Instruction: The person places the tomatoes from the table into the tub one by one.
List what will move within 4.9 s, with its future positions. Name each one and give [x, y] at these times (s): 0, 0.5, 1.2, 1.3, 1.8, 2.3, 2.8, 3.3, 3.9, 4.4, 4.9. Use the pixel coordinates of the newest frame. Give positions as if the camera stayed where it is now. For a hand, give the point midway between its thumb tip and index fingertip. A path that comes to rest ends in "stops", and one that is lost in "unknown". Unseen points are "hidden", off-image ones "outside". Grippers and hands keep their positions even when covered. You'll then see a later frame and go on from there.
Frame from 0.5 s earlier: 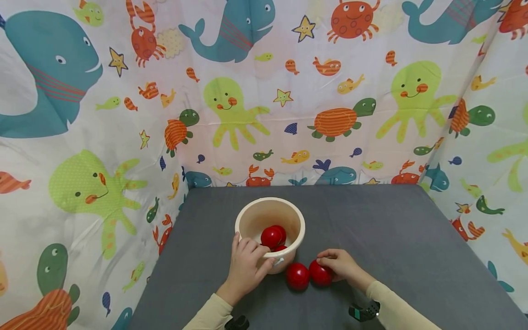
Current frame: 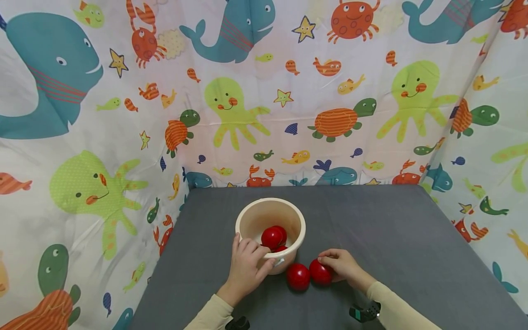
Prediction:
red tomato: [321, 271] [327, 250] [329, 198] [327, 195] [300, 191] [275, 205] [270, 221] [270, 227] [270, 232] [274, 241] [274, 241]
right hand: [320, 258] [327, 237] [330, 185] [328, 182] [302, 178] [276, 192] [268, 209] [267, 214] [267, 219] [268, 218] [288, 195]

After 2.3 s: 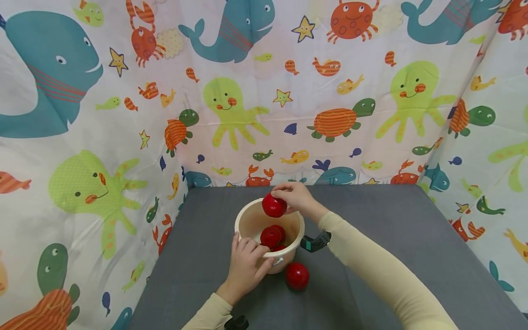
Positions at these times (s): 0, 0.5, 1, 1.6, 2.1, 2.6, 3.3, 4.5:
red tomato: [275, 204] [269, 220] [269, 226] [269, 231] [273, 241] stops
right hand: [275, 192] [268, 208] [267, 214] [266, 219] [267, 217] [287, 195] [345, 204] [299, 256]

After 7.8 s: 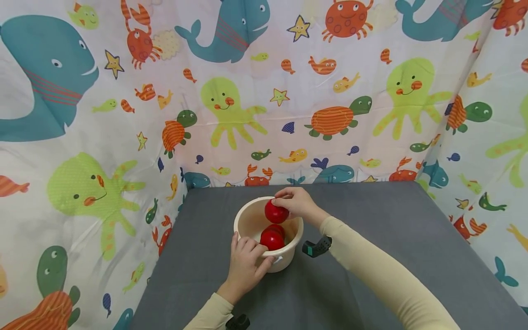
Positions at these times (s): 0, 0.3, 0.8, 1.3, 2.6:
right hand: [276, 200] [276, 206] [275, 207] [276, 207] [345, 208]

